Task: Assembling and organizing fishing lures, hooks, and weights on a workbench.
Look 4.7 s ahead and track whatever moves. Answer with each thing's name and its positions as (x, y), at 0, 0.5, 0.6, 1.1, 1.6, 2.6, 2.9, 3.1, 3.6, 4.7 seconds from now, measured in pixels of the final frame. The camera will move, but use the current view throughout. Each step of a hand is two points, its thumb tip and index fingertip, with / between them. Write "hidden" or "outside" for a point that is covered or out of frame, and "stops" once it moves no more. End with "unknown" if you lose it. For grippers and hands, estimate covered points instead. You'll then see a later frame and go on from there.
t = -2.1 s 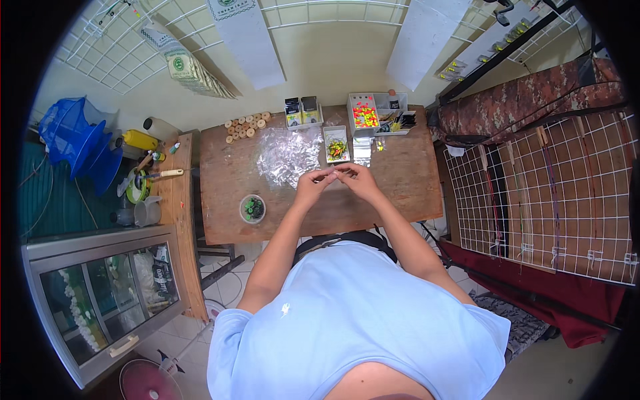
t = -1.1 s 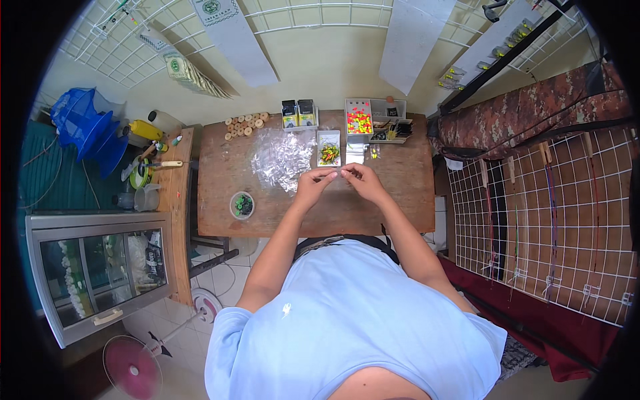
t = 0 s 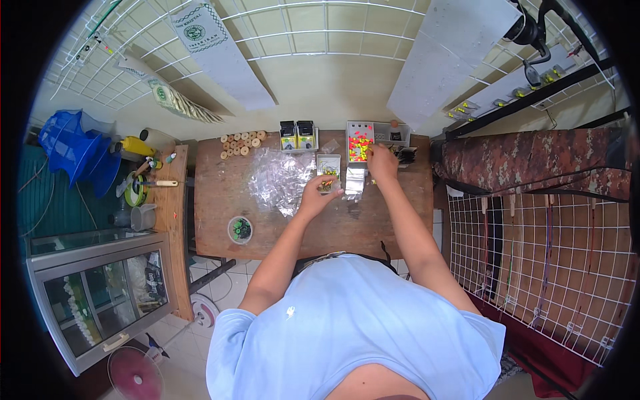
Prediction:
right hand: (368, 153)/(370, 150) (365, 158)/(368, 156) (357, 167)/(358, 164) (347, 188)/(347, 184) (363, 173)/(363, 169) (366, 154)/(368, 152) (366, 157)/(368, 154) (364, 158)/(366, 155) (360, 159)/(360, 157) (353, 153)/(355, 145)

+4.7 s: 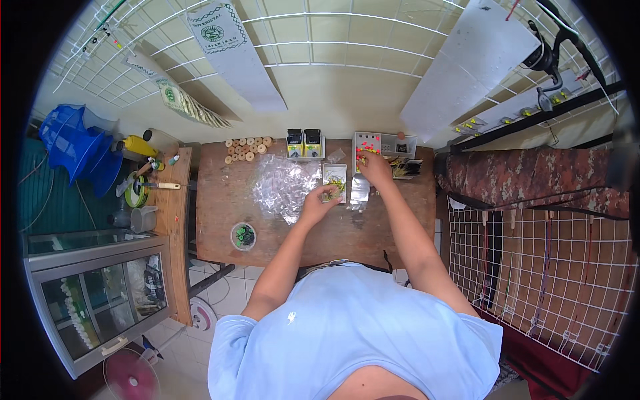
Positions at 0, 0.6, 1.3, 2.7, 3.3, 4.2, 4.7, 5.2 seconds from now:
small clear plastic bag: (329, 195) (326, 196) (341, 202) (345, 225) (342, 223) (351, 221) (349, 221) (346, 221)
left hand: (340, 201)/(334, 190) (339, 199)/(334, 187) (347, 206)/(342, 193) (342, 219)/(342, 213) (339, 218)/(339, 213) (350, 221)/(349, 214) (347, 219)/(346, 214) (353, 223)/(348, 208)
right hand: (358, 163)/(359, 155) (359, 164)/(361, 161) (352, 200)/(351, 195) (351, 217)/(351, 213) (348, 220)/(348, 216) (357, 218)/(356, 214) stops

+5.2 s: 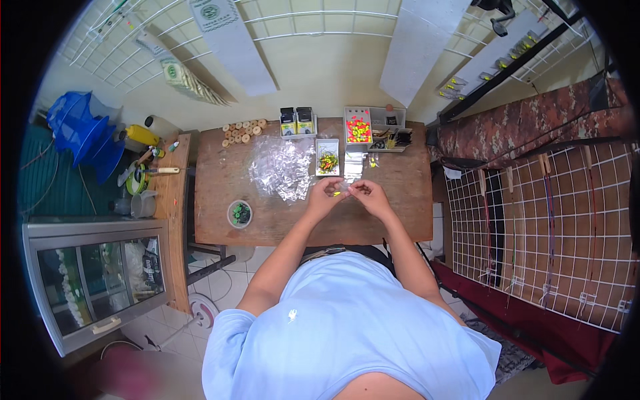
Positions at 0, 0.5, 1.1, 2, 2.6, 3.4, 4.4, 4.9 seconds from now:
small clear plastic bag: (340, 190) (367, 187) (383, 164) stops
small clear plastic bag: hidden hidden hidden hidden hidden (300, 197) (308, 192) (311, 182)
left hand: (348, 194)/(343, 180) (365, 189)/(362, 181) (378, 176)/(372, 169) (381, 176)/(375, 169) (350, 190)/(348, 187) (298, 202)/(296, 197) (303, 189)/(303, 186) (308, 187)/(309, 185)
right hand: (351, 189)/(351, 187) (373, 185)/(371, 185) (381, 168)/(382, 166) (379, 170)/(383, 159) (367, 178)/(366, 175) (309, 200)/(310, 193) (313, 191)/(313, 192) (315, 186)/(317, 186)

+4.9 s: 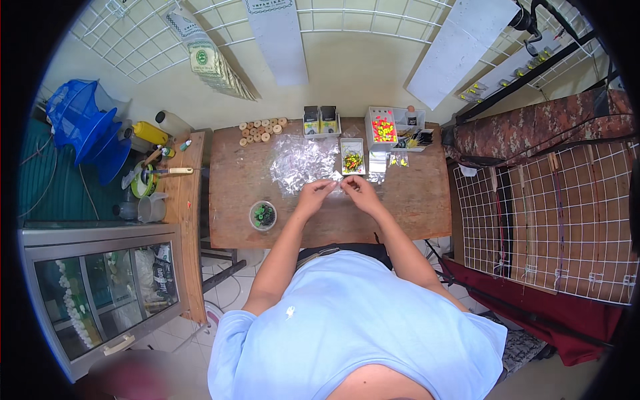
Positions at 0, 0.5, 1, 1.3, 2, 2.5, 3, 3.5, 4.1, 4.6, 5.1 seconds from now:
small clear plastic bag: (337, 181) (341, 187) (341, 190) (345, 190) (341, 185) (340, 189) (339, 195) (346, 188) (346, 172) (344, 172) (349, 176)
left hand: (334, 186)/(335, 185) (341, 190)/(339, 186) (342, 193)/(338, 191) (343, 192)/(340, 189) (350, 192)/(345, 175) (345, 194)/(344, 180) (347, 203)/(345, 188) (352, 192)/(350, 183) (350, 170)/(351, 165) (352, 172)/(350, 164) (357, 182)/(352, 170)
right hand: (342, 186)/(342, 186) (345, 185)/(342, 181) (346, 190)/(344, 187) (349, 189)/(348, 187) (350, 184)/(348, 181) (351, 186)/(349, 183) (351, 193)/(352, 192) (361, 183)/(362, 183) (381, 145)/(385, 143) (376, 153)/(378, 153) (362, 173)/(360, 168)

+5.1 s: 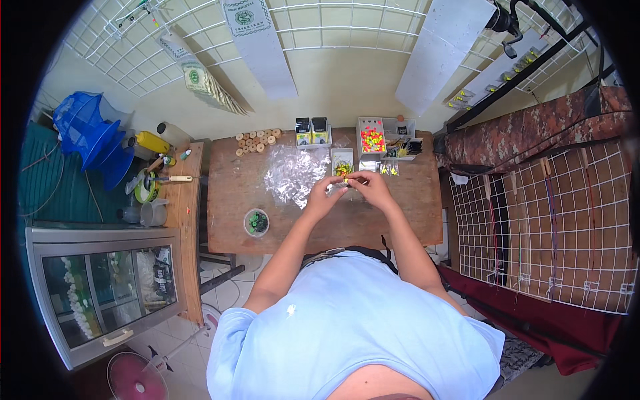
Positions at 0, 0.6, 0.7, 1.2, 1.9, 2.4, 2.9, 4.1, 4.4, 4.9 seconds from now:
small clear plastic bag: (338, 186) (336, 190) (334, 189) (332, 183) (330, 183) (333, 185) (325, 185) (337, 184) (336, 189) (331, 192)
left hand: (346, 192)/(341, 179) (341, 196)/(337, 184) (341, 195)/(336, 185) (340, 187)/(336, 178) (338, 187)/(333, 177) (340, 191)/(336, 178) (335, 187)/(330, 177) (342, 190)/(339, 179) (343, 195)/(339, 181) (328, 188)/(327, 178)
right hand: (350, 183)/(348, 177) (352, 184)/(351, 181) (357, 179)/(356, 177) (373, 148)/(375, 146) (352, 176)/(353, 172) (346, 184)/(344, 177) (373, 164)/(374, 162) (348, 180)/(348, 178) (347, 188)/(347, 184) (355, 193)/(353, 190)

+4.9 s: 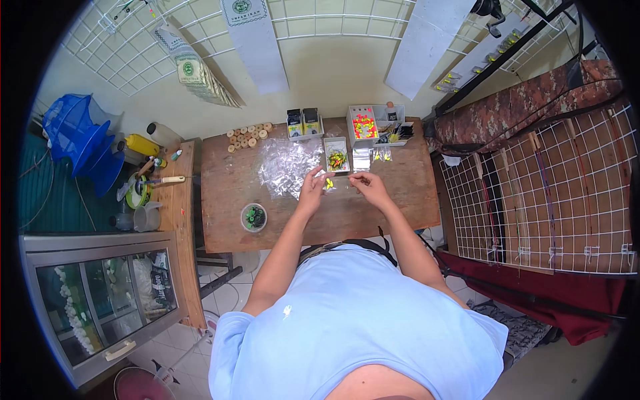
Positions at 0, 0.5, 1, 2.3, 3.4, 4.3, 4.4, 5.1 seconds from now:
small clear plastic bag: (327, 181) (331, 185) (334, 195) (374, 180) (386, 175) (386, 160) stops
left hand: (324, 177)/(322, 168) (335, 192)/(328, 176) (339, 199)/(333, 185) (372, 180)/(372, 176) (387, 176)/(382, 173) (385, 170)/(382, 167) (387, 172)/(384, 169) (390, 179)/(390, 168)
right hand: (350, 180)/(348, 178) (343, 186)/(341, 181) (343, 197)/(342, 194) (382, 179)/(379, 178) (391, 174)/(390, 172) (390, 162)/(391, 161) stops

